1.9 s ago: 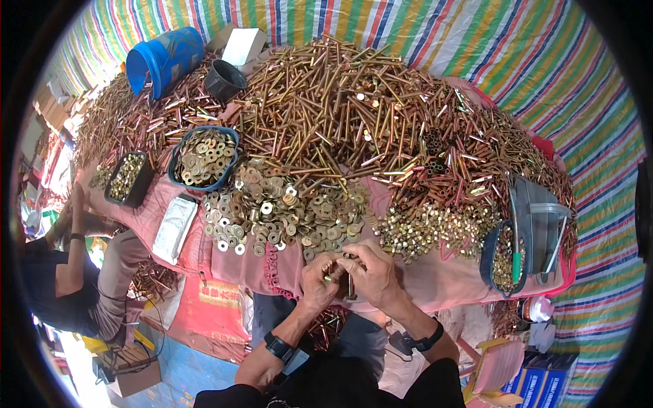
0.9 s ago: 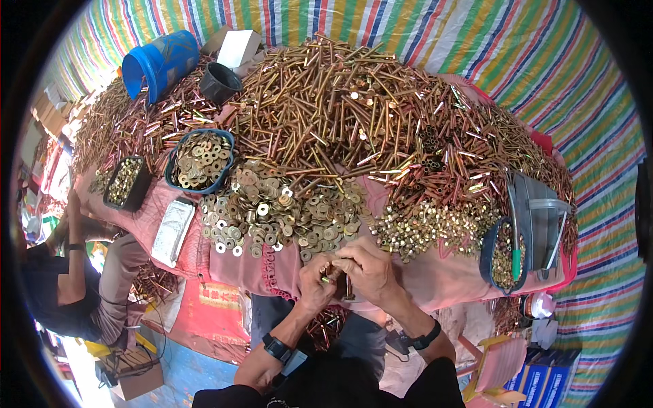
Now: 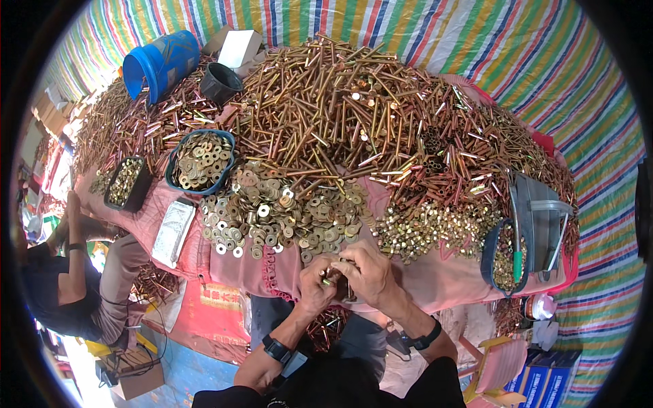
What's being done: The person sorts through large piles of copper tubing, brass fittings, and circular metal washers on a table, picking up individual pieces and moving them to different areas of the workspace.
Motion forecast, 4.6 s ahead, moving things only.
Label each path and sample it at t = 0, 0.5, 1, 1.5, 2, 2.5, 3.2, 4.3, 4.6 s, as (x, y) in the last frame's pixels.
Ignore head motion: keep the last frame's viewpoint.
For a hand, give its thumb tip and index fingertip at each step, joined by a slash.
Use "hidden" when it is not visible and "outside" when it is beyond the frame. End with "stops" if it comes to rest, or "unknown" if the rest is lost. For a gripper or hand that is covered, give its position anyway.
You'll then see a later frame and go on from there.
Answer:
bunch of brass expansion bolts: (330, 275) (331, 278) (332, 276) (336, 272) (339, 269) (344, 270) (347, 271) (309, 255) (314, 259)
left hand: (336, 273)/(337, 264) (337, 273)/(337, 263) (341, 272)/(341, 264) (334, 271)/(343, 262) (340, 269)/(342, 264) (342, 270)/(346, 264) (344, 272)/(347, 263) (324, 245)/(326, 251) (324, 249)/(324, 248)
right hand: (335, 267)/(344, 259) (338, 265)/(342, 255) (350, 270)/(344, 257) (361, 268)/(355, 256) (351, 250)/(364, 249) (370, 262)/(364, 252) (358, 264)/(361, 252) (358, 233)/(347, 258) (343, 278)/(347, 284)

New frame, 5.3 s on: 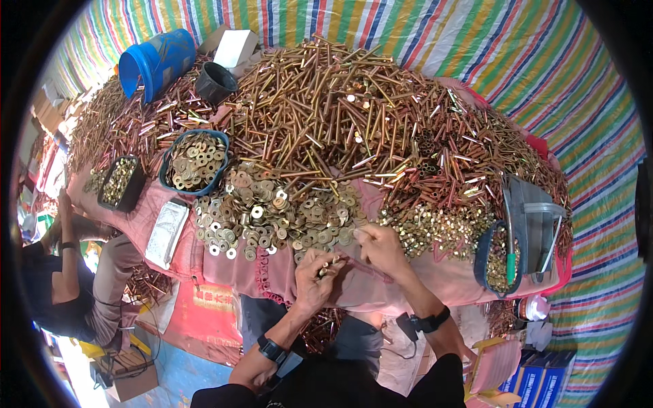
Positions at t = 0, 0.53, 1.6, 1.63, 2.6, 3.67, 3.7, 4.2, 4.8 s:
right hand: (353, 233)/(355, 238) (339, 254)/(344, 266) (355, 239)/(360, 219) (352, 243)/(360, 218) (373, 220)/(380, 220) (338, 264)/(333, 255) (337, 264)/(332, 254) (336, 263)/(337, 252) (330, 261)/(338, 253)

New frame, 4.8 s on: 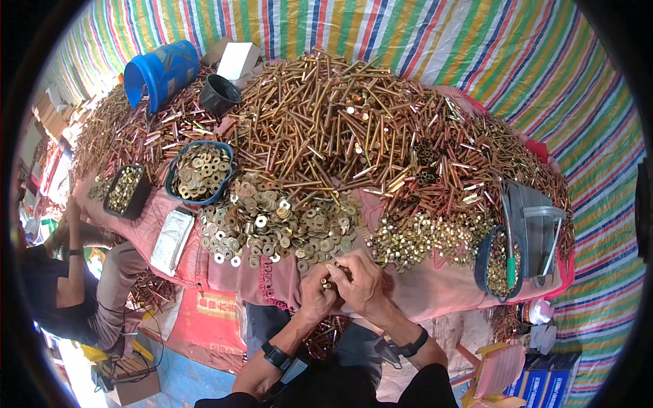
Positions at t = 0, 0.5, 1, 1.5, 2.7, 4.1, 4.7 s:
right hand: (332, 268)/(340, 261) (336, 271)/(337, 260) (336, 269)/(336, 261) (333, 268)/(340, 261) (337, 277)/(341, 267) (336, 278)/(345, 267) (346, 225)/(350, 220)

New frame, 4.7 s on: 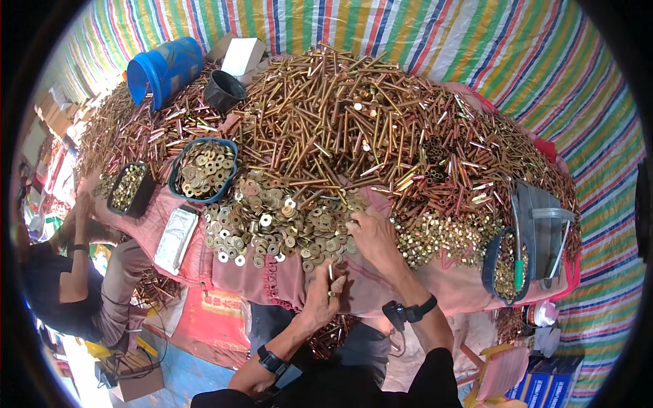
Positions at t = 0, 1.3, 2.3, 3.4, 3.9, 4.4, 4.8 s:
right hand: (352, 225)/(357, 219) (383, 198)/(392, 194) (370, 232)/(370, 227) (381, 214)/(382, 217) (391, 218)/(393, 215) (388, 228)/(391, 228) (377, 248)/(376, 241)

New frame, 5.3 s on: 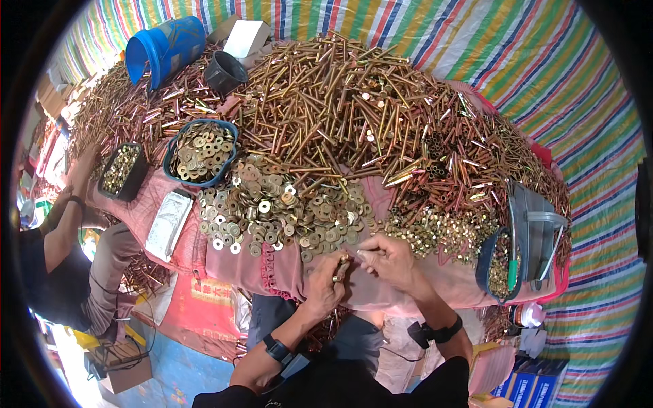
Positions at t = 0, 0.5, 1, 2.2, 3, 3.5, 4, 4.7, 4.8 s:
bunch of brass expansion bolts: (340, 270) (338, 272) (338, 270) (325, 265) (334, 267) stops
left hand: (340, 270)/(346, 254) (335, 271)/(344, 250) (337, 270)/(344, 253) (335, 257)/(339, 248) (341, 260)/(345, 247) (342, 266)/(320, 234) (342, 267)/(336, 239) (346, 268)/(336, 241) (340, 267)/(331, 244)
right hand: (362, 255)/(361, 251) (346, 263)/(346, 251) (341, 264)/(344, 247) (350, 253)/(355, 249) (339, 261)/(339, 265) (399, 189)/(400, 183) (398, 196)/(401, 186) (341, 267)/(343, 245) (339, 270)/(337, 253)

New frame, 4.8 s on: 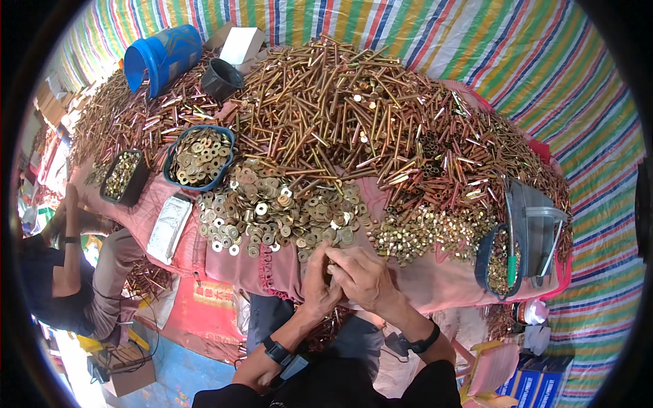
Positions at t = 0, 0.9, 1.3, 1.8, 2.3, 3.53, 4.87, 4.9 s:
left hand: (337, 267)/(327, 244) (340, 263)/(321, 236) (343, 265)/(332, 235) (346, 262)/(332, 237) (349, 270)/(343, 246) (346, 274)/(346, 267) (362, 331)/(367, 311) (361, 332)/(366, 313)
right hand: (335, 269)/(332, 252) (366, 235)/(373, 230) (345, 265)/(341, 255) (339, 267)/(339, 262) (333, 270)/(336, 259) (334, 276)/(337, 264) (321, 187)/(306, 183) (321, 187)/(307, 183)

